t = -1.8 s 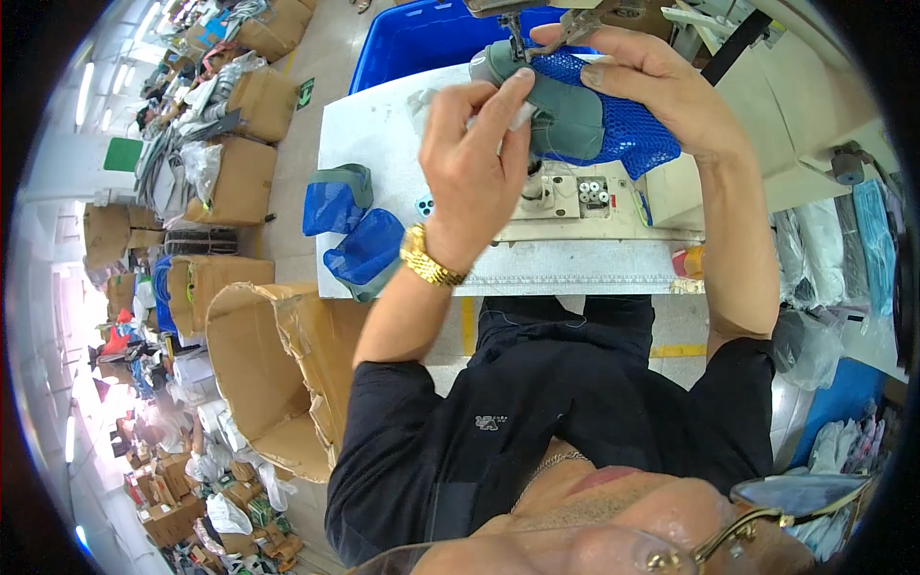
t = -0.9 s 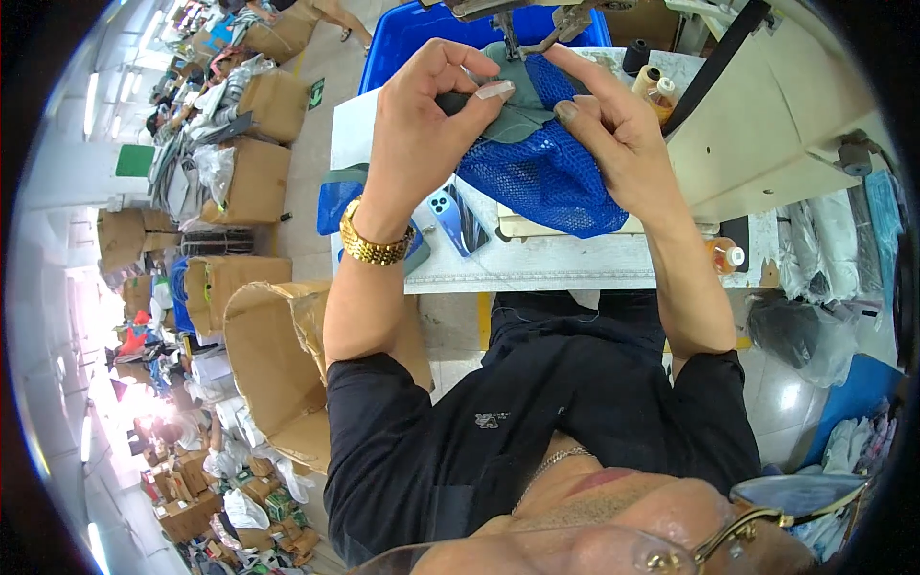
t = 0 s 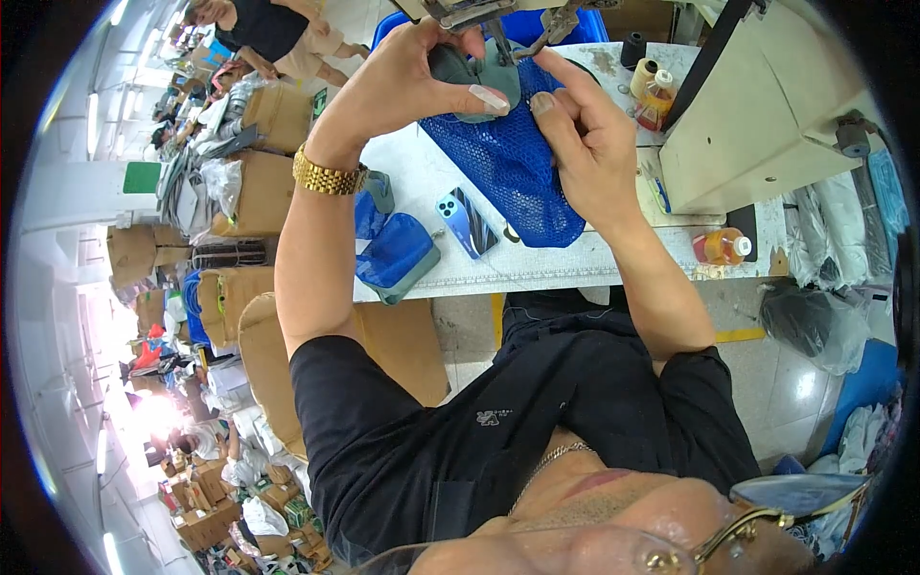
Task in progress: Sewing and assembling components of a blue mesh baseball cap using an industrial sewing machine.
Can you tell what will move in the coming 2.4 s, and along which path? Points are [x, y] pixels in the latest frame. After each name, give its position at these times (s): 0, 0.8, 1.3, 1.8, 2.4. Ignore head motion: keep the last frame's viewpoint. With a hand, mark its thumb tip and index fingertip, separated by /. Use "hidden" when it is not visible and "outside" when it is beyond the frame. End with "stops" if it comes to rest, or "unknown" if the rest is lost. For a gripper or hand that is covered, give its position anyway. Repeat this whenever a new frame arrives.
blue mesh cap with gray-green trim: [506, 144] [504, 135] [507, 124] [518, 120] [521, 110]
left hand: [497, 113]/[476, 62] [489, 84]/[496, 12] [502, 82]/[485, 64] stops
right hand: [536, 105]/[535, 55] [530, 79]/[522, 46] [527, 119]/[535, 109] [539, 81]/[552, 69] [538, 84]/[536, 51]

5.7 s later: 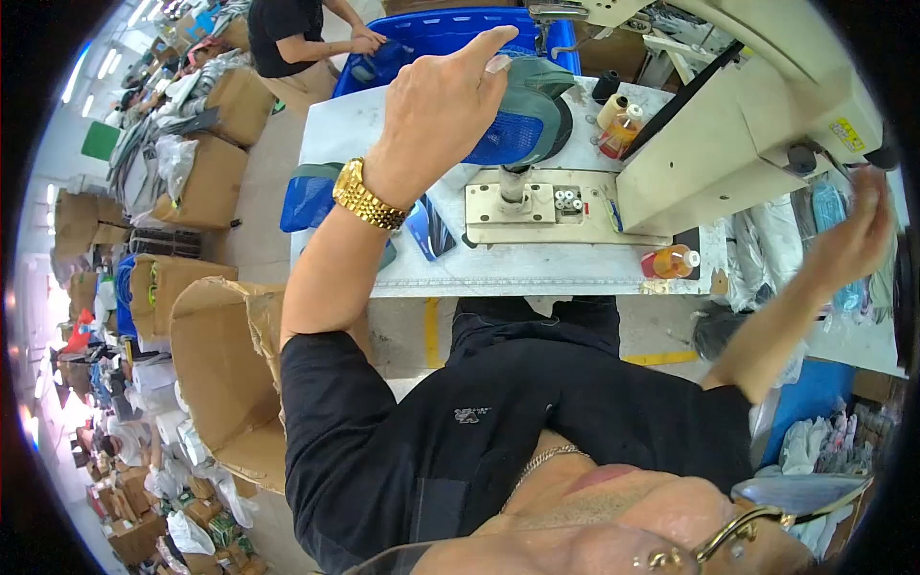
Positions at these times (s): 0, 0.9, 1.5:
blue mesh cap with gray-green trim: [517, 112] [505, 139] [515, 149]
left hand: [504, 63]/[510, 34] [523, 83]/[526, 55] [544, 106]/[527, 59]
right hand: [824, 177]/[816, 152] [565, 57]/[563, 59] [565, 82]/[554, 66]

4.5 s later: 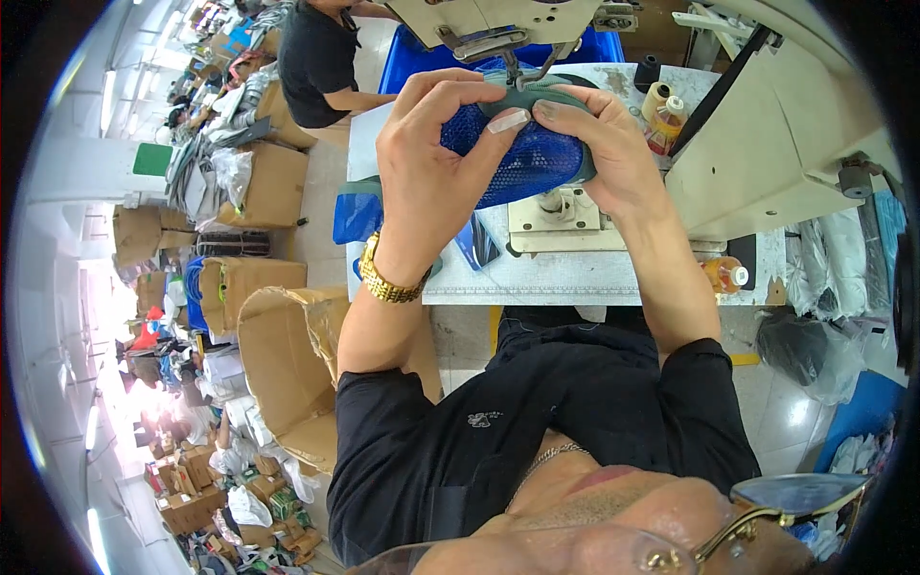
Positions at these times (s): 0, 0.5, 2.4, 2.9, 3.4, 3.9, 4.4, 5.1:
blue mesh cap with gray-green trim: [525, 144] [534, 142] [521, 130] [514, 129] [520, 119] [515, 110] [517, 104] [505, 110]
left hand: [510, 119]/[493, 101] [513, 122]/[509, 104] [505, 106]/[503, 77] [514, 96]/[517, 68] [529, 125]/[512, 99] [522, 120]/[513, 80] [514, 112]/[513, 76] [515, 97]/[505, 72]
right hand: [546, 109]/[523, 100] [550, 109]/[536, 94] [706, 123]/[695, 81] unknown

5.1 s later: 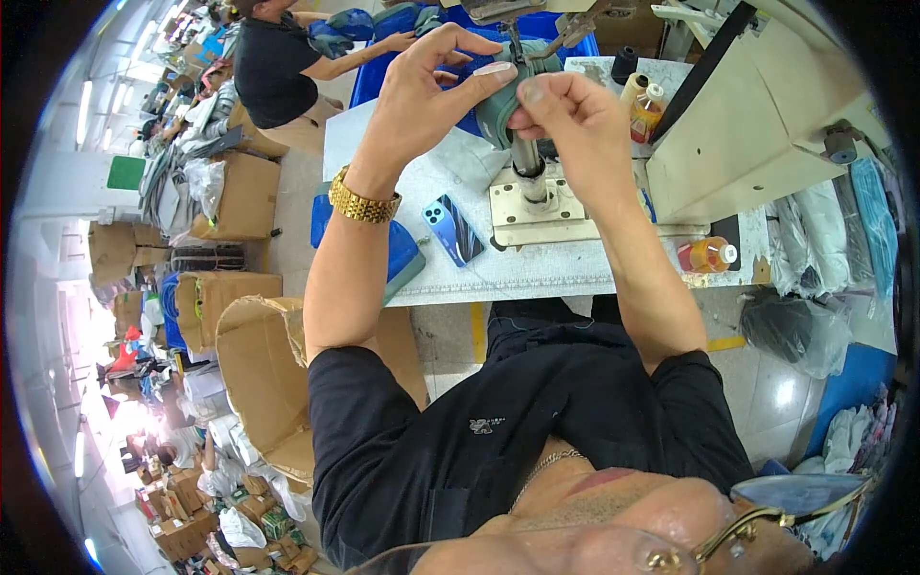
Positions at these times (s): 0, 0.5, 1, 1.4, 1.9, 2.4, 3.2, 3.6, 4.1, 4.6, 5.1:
blue mesh cap with gray-green trim: [496, 92] [490, 96] [483, 113] [461, 124] [473, 141] [475, 147] [468, 135] [469, 123] [468, 119] [465, 131] [471, 146]
left hand: [506, 79]/[495, 55] [503, 72]/[489, 52] [502, 72]/[477, 61] [500, 98]/[504, 80] [501, 86]/[498, 63] [509, 130]/[508, 76] [511, 140]/[506, 82] [516, 116]/[503, 62] [503, 123]/[506, 72] [500, 96]/[501, 46] [495, 77]/[495, 40]
right hand: [522, 88]/[518, 98] [513, 100]/[515, 107] [520, 93]/[516, 100] [500, 159]/[502, 150] [514, 143]/[508, 130] [527, 189]/[516, 170] [518, 154]/[505, 136] [524, 130]/[509, 115] [524, 108]/[506, 101] [525, 101]/[509, 94] [514, 124]/[518, 107]

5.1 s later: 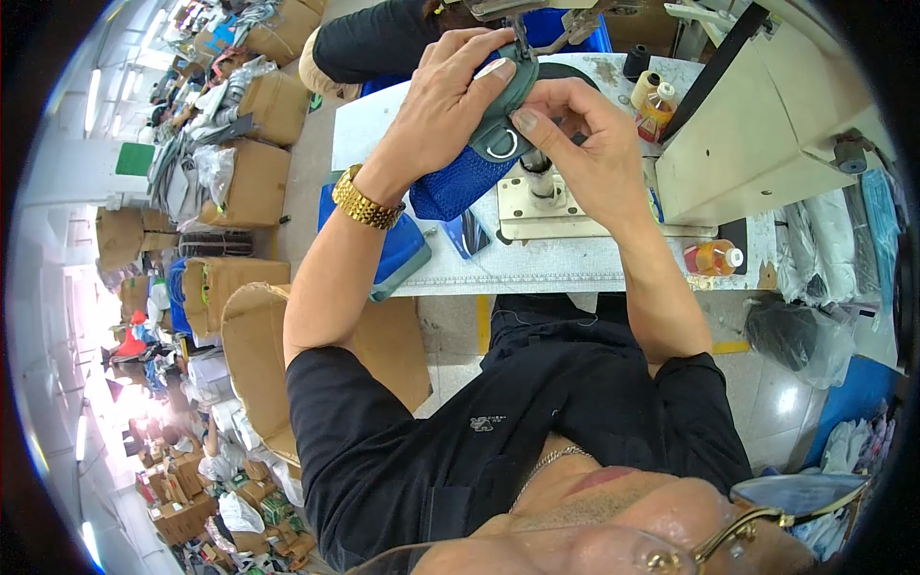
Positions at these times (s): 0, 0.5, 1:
blue mesh cap with gray-green trim: [477, 141] [502, 154] [530, 139]
left hand: [502, 73]/[504, 36] [517, 79]/[507, 34] [564, 136]/[500, 39]
right hand: [520, 121]/[526, 103] [545, 102]/[535, 97] [552, 75]/[540, 74]

